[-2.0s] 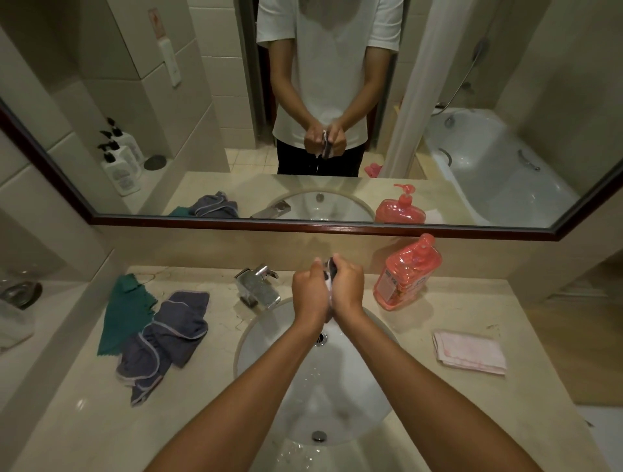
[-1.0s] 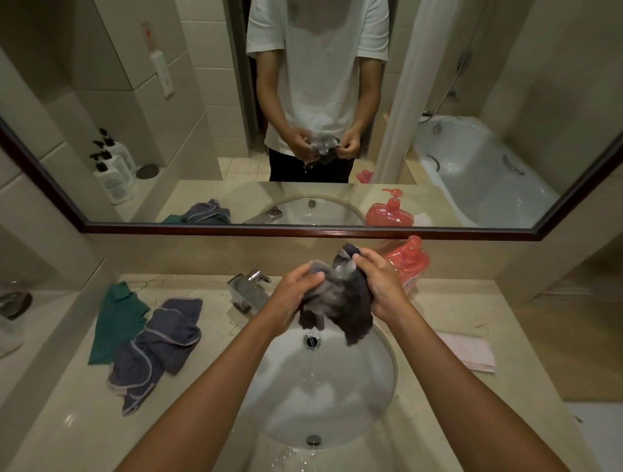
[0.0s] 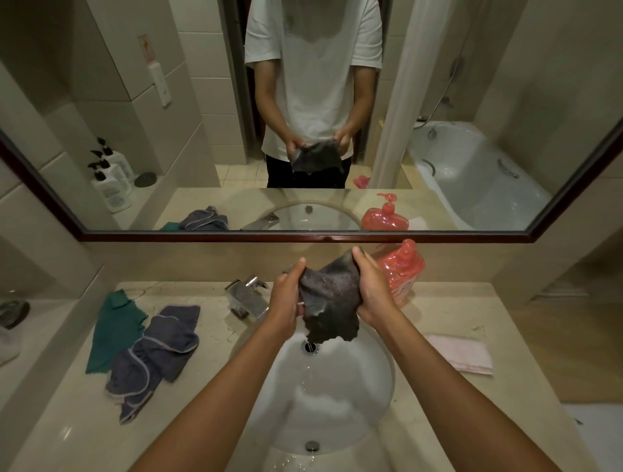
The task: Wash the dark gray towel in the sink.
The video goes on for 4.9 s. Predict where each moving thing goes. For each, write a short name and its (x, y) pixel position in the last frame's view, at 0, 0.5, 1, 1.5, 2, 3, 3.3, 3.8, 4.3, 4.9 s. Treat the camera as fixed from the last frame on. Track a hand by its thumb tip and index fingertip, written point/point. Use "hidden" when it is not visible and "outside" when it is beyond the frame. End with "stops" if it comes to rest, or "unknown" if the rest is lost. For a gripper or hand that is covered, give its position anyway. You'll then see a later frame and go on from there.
dark gray towel: (329, 297) (318, 297) (328, 295) (313, 298) (325, 294) (326, 297) (314, 302) (317, 292) stops
left hand: (304, 259)/(314, 276) (301, 251)/(319, 275) (314, 261)/(330, 283) (302, 253)/(317, 276) (312, 261)/(329, 284) (314, 252)/(329, 281) (308, 251)/(325, 278) (306, 243)/(318, 272) (302, 245)/(320, 273) (300, 247)/(320, 277)
right hand: (349, 248)/(340, 257) (324, 257)/(309, 274) (327, 257)/(321, 267) (315, 265)/(305, 278) (325, 256)/(316, 269) (324, 257)/(314, 272) (319, 262)/(309, 276) (318, 251)/(307, 266) (318, 254)/(308, 273) (320, 253)/(311, 277)

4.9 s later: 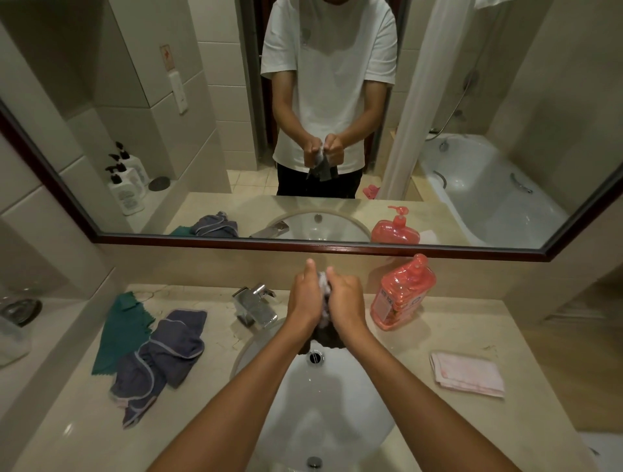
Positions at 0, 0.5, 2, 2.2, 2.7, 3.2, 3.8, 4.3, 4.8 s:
left hand: (311, 258)/(330, 290) (309, 256)/(335, 274) (310, 259)/(320, 284) (316, 263)/(326, 291) (309, 258)/(319, 280) (316, 265)/(324, 290) (294, 254)/(308, 272) (307, 263)/(333, 283) (313, 259)/(321, 272)
right hand: (330, 265)/(321, 290) (336, 263)/(316, 276) (327, 259)/(319, 280) (333, 255)/(329, 275) (325, 259)/(314, 279) (331, 262)/(325, 280) (317, 266)/(310, 275) (337, 254)/(332, 257) (322, 275)/(314, 286)

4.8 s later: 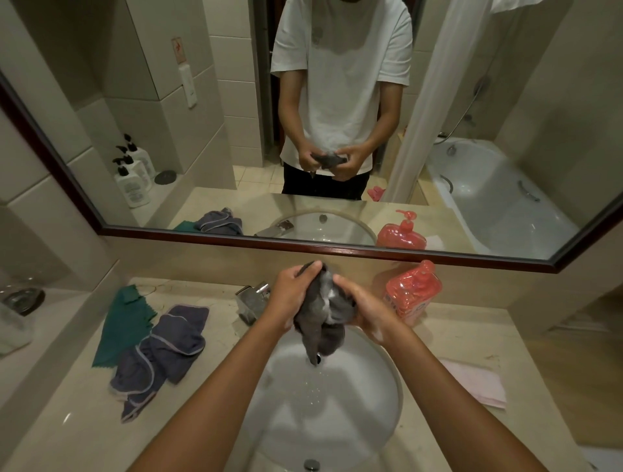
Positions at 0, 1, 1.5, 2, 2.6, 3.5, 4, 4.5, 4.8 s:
dark gray towel: (323, 309) (332, 324) (322, 319) (326, 322) (328, 313) (318, 323) (320, 319) (325, 321) (344, 301)
left hand: (320, 262)/(327, 275) (319, 270)/(335, 294) (313, 266)/(325, 290) (320, 270)/(334, 297) (312, 263)/(324, 287) (310, 264)/(318, 288) (303, 259)/(322, 282) (303, 265)/(335, 284) (323, 289)/(339, 304)
right hand: (329, 279)/(320, 289) (343, 258)/(332, 284) (328, 267)/(318, 291) (335, 267)/(325, 288) (342, 263)/(333, 277) (328, 269)/(320, 296) (332, 271)/(317, 278) (335, 275)/(329, 278) (370, 259)/(362, 265)

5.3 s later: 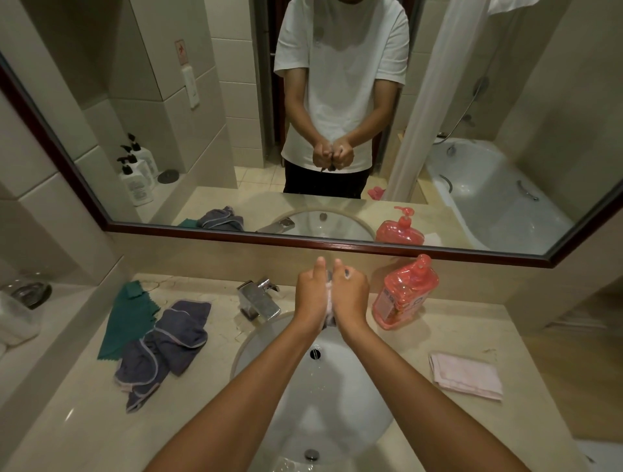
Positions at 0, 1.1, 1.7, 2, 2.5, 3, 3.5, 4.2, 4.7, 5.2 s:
dark gray towel: (330, 300) (335, 299) (336, 294) (333, 292) (338, 301) (336, 296) (335, 288) (334, 287) (339, 292) (326, 296)
left hand: (320, 259)/(331, 284) (331, 267)/(339, 289) (323, 263)/(335, 285) (326, 264)/(336, 286) (332, 266)/(337, 284) (333, 254)/(330, 272) (320, 278)/(335, 276) (320, 262)/(330, 282) (325, 264)/(333, 290) (315, 258)/(323, 281)
right hand: (337, 260)/(328, 283) (349, 259)/(343, 273) (343, 253)/(334, 278) (345, 258)/(337, 277) (355, 255)/(347, 269) (337, 267)/(310, 284) (337, 267)/(348, 253) (342, 262)/(344, 266) (351, 256)/(340, 281) (334, 263)/(324, 287)

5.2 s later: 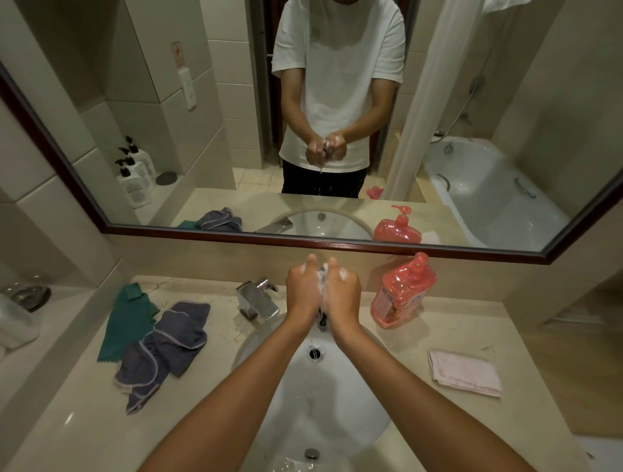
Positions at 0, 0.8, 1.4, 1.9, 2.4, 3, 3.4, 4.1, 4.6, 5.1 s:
dark gray towel: (323, 295) (326, 292) (335, 288) (338, 291) (335, 282) (336, 281) (335, 282) (336, 287) (330, 286) (321, 287)
left hand: (312, 257)/(321, 280) (318, 248)/(322, 280) (325, 256)/(334, 287) (328, 253)/(335, 281) (318, 255)/(328, 269) (327, 251)/(327, 278) (324, 251)/(325, 277) (324, 253)/(332, 278) (318, 251)/(327, 275) (313, 246)/(321, 269)
right hand: (331, 261)/(322, 285) (334, 255)/(324, 282) (345, 244)/(337, 269) (344, 249)/(332, 254) (345, 251)/(336, 268) (344, 248)/(338, 271) (342, 248)/(333, 272) (343, 249)/(334, 268) (336, 255)/(325, 272) (332, 257)/(319, 275)

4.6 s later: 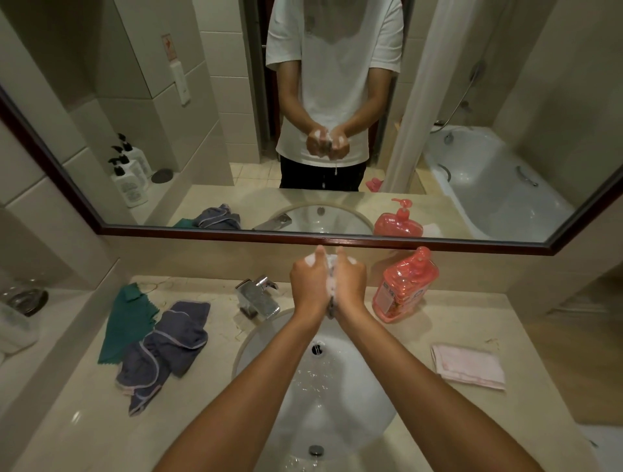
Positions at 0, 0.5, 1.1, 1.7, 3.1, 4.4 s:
dark gray towel: (331, 284) (321, 285) (340, 289) (330, 274) (330, 295) (325, 300)
left hand: (318, 249)/(327, 274) (312, 244)/(321, 267) (332, 251)/(344, 276) (296, 264)/(298, 268) (298, 255)/(315, 273) (317, 264)/(328, 280)
right hand: (336, 252)/(325, 269) (332, 254)/(319, 274) (354, 246)/(341, 267) (353, 263)/(353, 261) (346, 269)/(347, 266) (331, 270)/(322, 280)

